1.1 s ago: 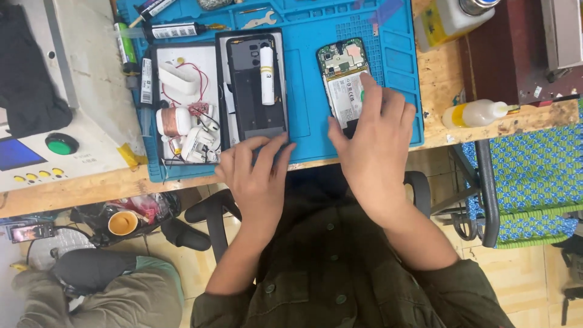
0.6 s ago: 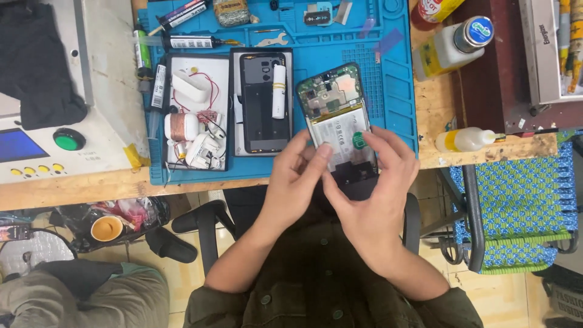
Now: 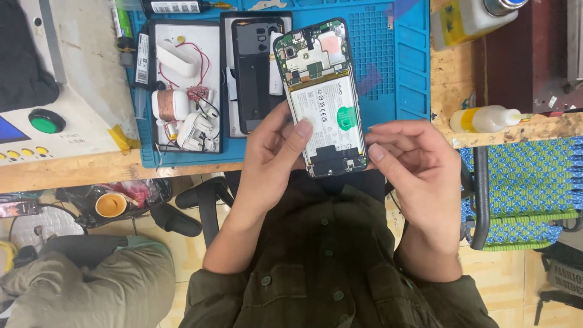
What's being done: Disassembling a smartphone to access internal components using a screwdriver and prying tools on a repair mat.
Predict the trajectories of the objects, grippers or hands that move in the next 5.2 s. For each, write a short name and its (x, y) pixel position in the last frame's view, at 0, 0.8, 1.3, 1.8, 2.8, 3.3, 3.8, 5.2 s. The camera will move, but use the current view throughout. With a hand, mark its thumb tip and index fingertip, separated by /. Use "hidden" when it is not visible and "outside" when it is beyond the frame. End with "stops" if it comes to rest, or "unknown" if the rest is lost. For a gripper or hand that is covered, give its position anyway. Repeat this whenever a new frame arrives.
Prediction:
opened smartphone with exposed battery and circuit board: (320, 98) (320, 102) (322, 115) (326, 124) (333, 133) (335, 135) (333, 138) (356, 111)
left hand: (306, 127)/(314, 97) (309, 136)/(313, 100) (312, 147)/(312, 112) (313, 155)/(314, 120) (318, 163)/(321, 127) (321, 162)/(324, 128) (320, 167)/(324, 132) (333, 163)/(324, 150)
right hand: (371, 151)/(377, 132) (362, 160)/(369, 149) (359, 164)/(360, 157) (359, 147)/(362, 136) (360, 150)/(358, 143) (360, 148)/(357, 143) (359, 151)/(358, 145) (360, 147)/(366, 121)

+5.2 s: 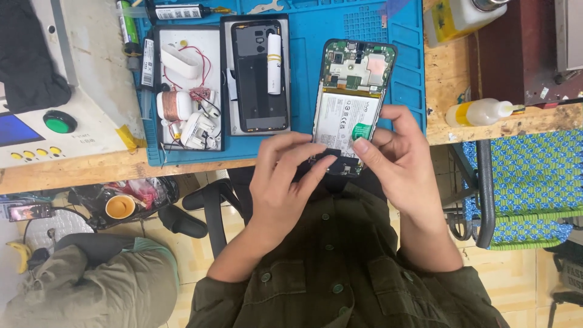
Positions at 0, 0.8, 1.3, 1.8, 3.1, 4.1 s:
opened smartphone with exposed battery and circuit board: (352, 106) (356, 105) (364, 102) (357, 116) (391, 123) (383, 141)
left hand: (330, 156)/(320, 144) (347, 165)/(338, 154) (350, 180)/(354, 174) (361, 150)/(358, 144) (363, 169)/(357, 138) (327, 159)/(327, 158)
right hand: (357, 141)/(363, 116) (394, 132)/(352, 99) (407, 125)/(349, 99) (389, 146)/(370, 114) (356, 172)/(412, 88) (324, 170)/(384, 115)

